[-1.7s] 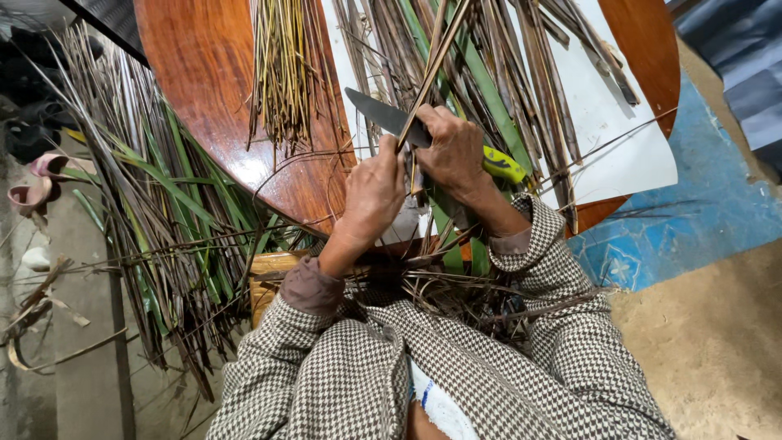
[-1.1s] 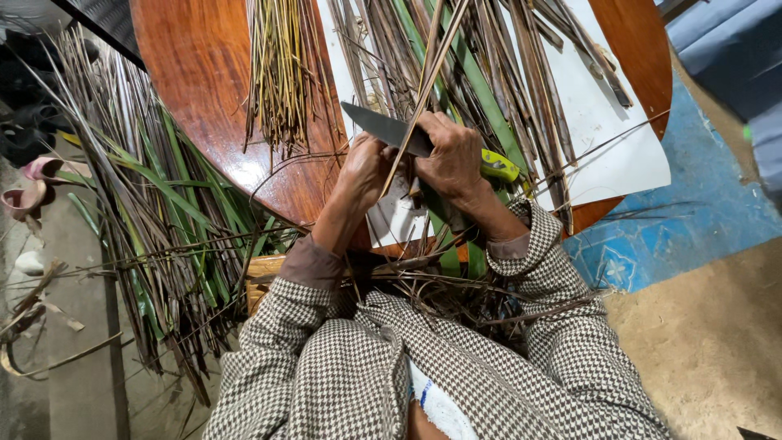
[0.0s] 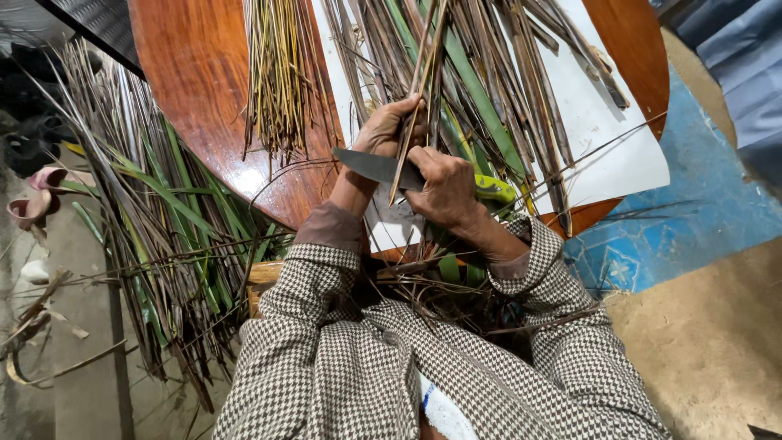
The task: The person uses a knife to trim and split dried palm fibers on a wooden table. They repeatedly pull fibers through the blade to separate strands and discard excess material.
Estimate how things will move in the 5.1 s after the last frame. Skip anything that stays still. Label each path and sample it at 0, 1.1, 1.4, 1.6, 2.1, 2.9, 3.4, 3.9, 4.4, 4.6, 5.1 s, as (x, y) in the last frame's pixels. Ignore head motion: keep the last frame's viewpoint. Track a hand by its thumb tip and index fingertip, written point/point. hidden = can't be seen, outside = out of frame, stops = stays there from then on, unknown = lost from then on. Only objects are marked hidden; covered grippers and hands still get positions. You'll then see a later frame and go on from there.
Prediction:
knife with yellow-green handle: (422, 175) (424, 173) (427, 174) (430, 176) (422, 180) (421, 180) (421, 177) (428, 175) (429, 174) (430, 173) (436, 184)
long thin tan palm rib: (417, 98) (436, 97) (444, 95) (451, 97) (423, 105) (429, 105) (425, 105) (431, 105) (416, 101) (418, 101) (384, 93)
dried brown palm leaf strip: (434, 59) (413, 62) (416, 62) (416, 63) (440, 59) (465, 62) (460, 65) (456, 68) (459, 80) stops
left hand: (421, 92)/(425, 103) (409, 107)/(411, 114) (413, 110)/(412, 116) (414, 110)/(413, 117) (414, 103)/(428, 105) (445, 117)/(455, 134) (435, 105)/(449, 131) (435, 119)/(435, 117) (419, 100)/(419, 111) (418, 100)/(421, 111) (388, 87)/(395, 94)
right hand: (409, 181)/(412, 169) (372, 196)/(405, 152) (371, 192)/(408, 163) (375, 190)/(409, 163) (372, 210)/(404, 178) (380, 197)/(404, 168) (375, 203)/(406, 171) (380, 194)/(414, 173) (382, 190)/(419, 170) (381, 192)/(417, 170) (380, 212)/(415, 185)

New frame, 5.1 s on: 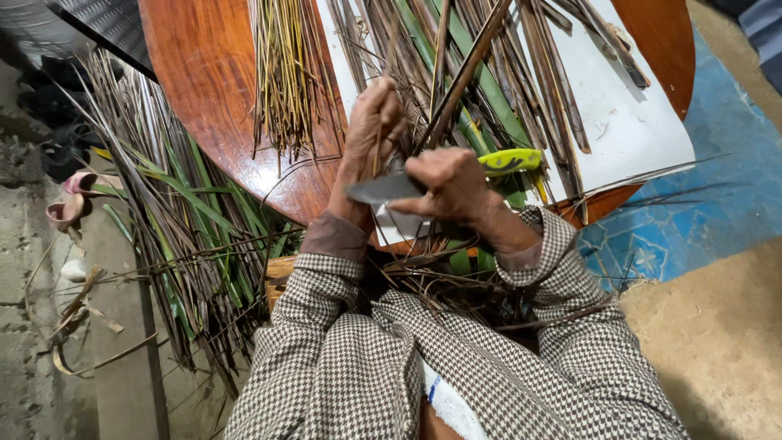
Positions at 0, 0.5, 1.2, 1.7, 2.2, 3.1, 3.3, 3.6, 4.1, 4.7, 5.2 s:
knife with yellow-green handle: (442, 176) (441, 168) (436, 169) (443, 144) (543, 86) (511, 109) (544, 108) (543, 93) (459, 113) (459, 131) (455, 133)
long thin tan palm rib: (386, 86) (394, 77) (405, 71) (408, 63) (403, 62) (407, 58) (420, 49) (428, 46) (424, 48) (413, 48) (448, 46)
dried brown palm leaf strip: (467, 71) (470, 67) (472, 66) (470, 65) (454, 85) (524, 76) (544, 83) (551, 81) (538, 87) stops
left hand: (390, 80)/(397, 86) (396, 80)/(400, 91) (408, 96)/(412, 91) (406, 91)/(417, 86) (400, 94)/(412, 93) (405, 97)/(412, 99) (412, 97)/(417, 101) (417, 95)/(424, 103) (409, 93)/(424, 102) (402, 94)/(408, 100) (416, 102)/(419, 111)
right hand: (386, 207)/(421, 178) (390, 193)/(430, 167) (403, 186)/(416, 153) (415, 149)/(418, 118) (563, 23)/(541, 40) (510, 78)/(512, 71) (547, 75)/(550, 68) (546, 66)/(543, 57) (463, 80)/(452, 79) (453, 100)/(445, 86) (445, 106)/(435, 86)

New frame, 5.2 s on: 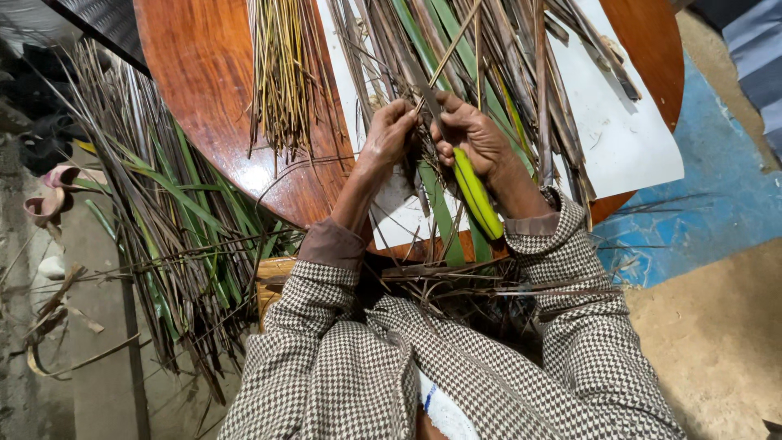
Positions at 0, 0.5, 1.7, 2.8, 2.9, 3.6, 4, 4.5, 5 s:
knife with yellow-green handle: (452, 144) (450, 147) (448, 145) (437, 163) (437, 163) (434, 161) (432, 158) (451, 145) (474, 129)
long thin tan palm rib: (447, 56) (441, 72) (477, 79) (436, 82) (439, 82) (490, 85) (478, 82) (452, 88) (450, 92)
left hand: (414, 111)/(416, 120) (404, 113)/(408, 118) (368, 131)/(375, 127) (395, 118)/(393, 123) (398, 123)/(395, 127) (423, 134)/(427, 136) (418, 129)/(418, 135) (392, 138)/(387, 152) (376, 153)/(372, 164)
right hand: (442, 117)/(433, 96) (437, 119)/(423, 94) (440, 116)/(432, 100) (423, 139)/(407, 116) (423, 140)/(410, 118) (419, 136)/(422, 129) (420, 138)/(418, 125) (443, 123)/(440, 113) (471, 97)/(468, 81)

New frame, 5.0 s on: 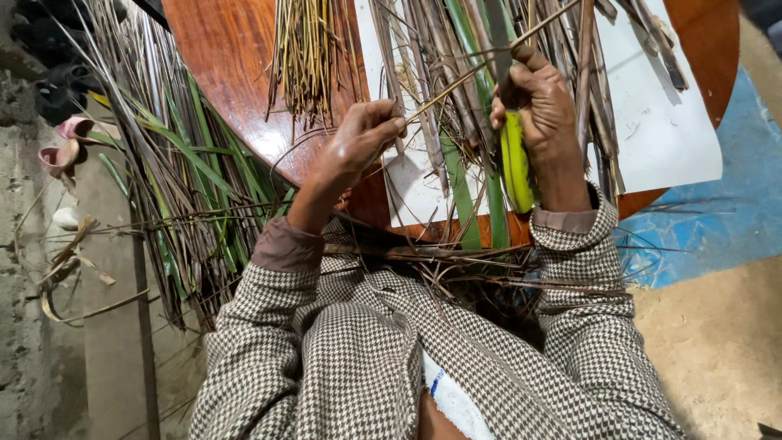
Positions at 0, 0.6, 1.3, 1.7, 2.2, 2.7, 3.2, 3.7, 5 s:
knife with yellow-green handle: (508, 104) (453, 144) (507, 103) (507, 101) (476, 128) (475, 127) (476, 122) (464, 136) (519, 104)
long thin tan palm rib: (489, 61) (476, 52) (479, 72) (486, 62) (484, 57) (488, 53) (435, 96) (441, 92) (361, 153)
left hand: (402, 121)/(398, 133) (423, 104)/(419, 116) (404, 148)/(390, 163) (401, 146)/(402, 153) (413, 119)/(408, 130) (403, 129)/(408, 137) (379, 128)/(379, 133) (429, 94)/(439, 94) (294, 196)/(288, 205)
right hand: (510, 69)/(508, 51) (442, 121)/(438, 100) (497, 75)/(494, 60) (502, 75)/(499, 45) (471, 92)/(464, 73) (464, 102)/(462, 82) (471, 91)/(473, 65) (457, 102)/(455, 83) (516, 72)/(513, 56)

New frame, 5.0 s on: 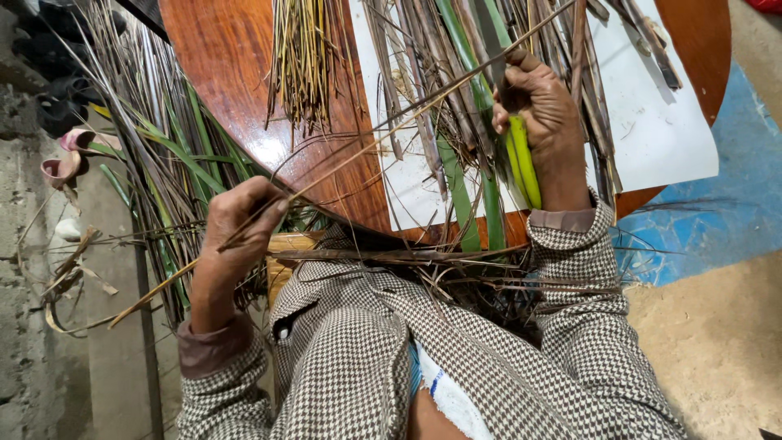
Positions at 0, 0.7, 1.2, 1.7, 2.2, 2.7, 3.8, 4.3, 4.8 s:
knife with yellow-green handle: (508, 105) (444, 153) (438, 154) (449, 145) (501, 107) (525, 103) (459, 140) (505, 114) (481, 128)
long thin tan palm rib: (354, 156) (463, 68) (465, 70) (484, 65) (463, 87) (368, 145) (409, 115) (382, 145) (392, 147)
left hand: (289, 201)/(284, 209) (396, 131)/(398, 141) (409, 128)/(406, 126) (416, 123)/(418, 125) (369, 157)/(365, 168) (316, 180)/(318, 185) (426, 104)/(436, 105) (380, 146)/(378, 155) (422, 119)/(421, 123)
right hand: (505, 74)/(501, 59) (436, 118)/(429, 97) (426, 126)/(418, 111) (440, 114)/(438, 107) (502, 76)/(504, 64) (523, 69)/(526, 50) (455, 107)/(452, 95) (498, 80)/(497, 66) (473, 95)/(476, 81)

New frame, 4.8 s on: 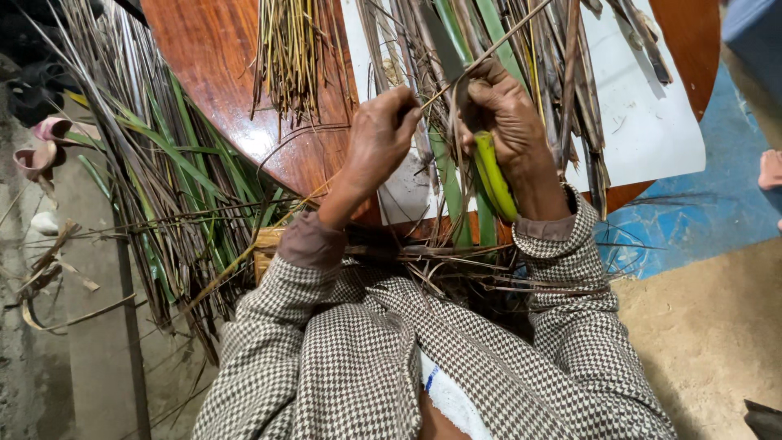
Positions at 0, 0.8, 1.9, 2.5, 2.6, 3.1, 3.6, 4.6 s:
knife with yellow-green handle: (475, 122) (513, 100) (456, 134) (446, 146) (435, 149) (461, 134) (492, 117) (491, 114)
long thin tan palm rib: (385, 141) (328, 177) (383, 136) (371, 132) (375, 130) (361, 142) (345, 167) (357, 142)
left hand: (416, 112)/(415, 116) (325, 180)/(322, 191) (400, 117)/(397, 128) (400, 118)/(398, 121) (397, 119)/(398, 123) (390, 126)/(389, 131) (355, 163)/(353, 173) (384, 125)/(386, 133)
right hand: (468, 88)/(471, 74) (513, 66)/(515, 52) (448, 102)/(441, 84) (436, 111)/(430, 89) (423, 124)/(416, 102) (451, 105)/(449, 90) (486, 80)/(486, 68) (487, 80)/(482, 67)

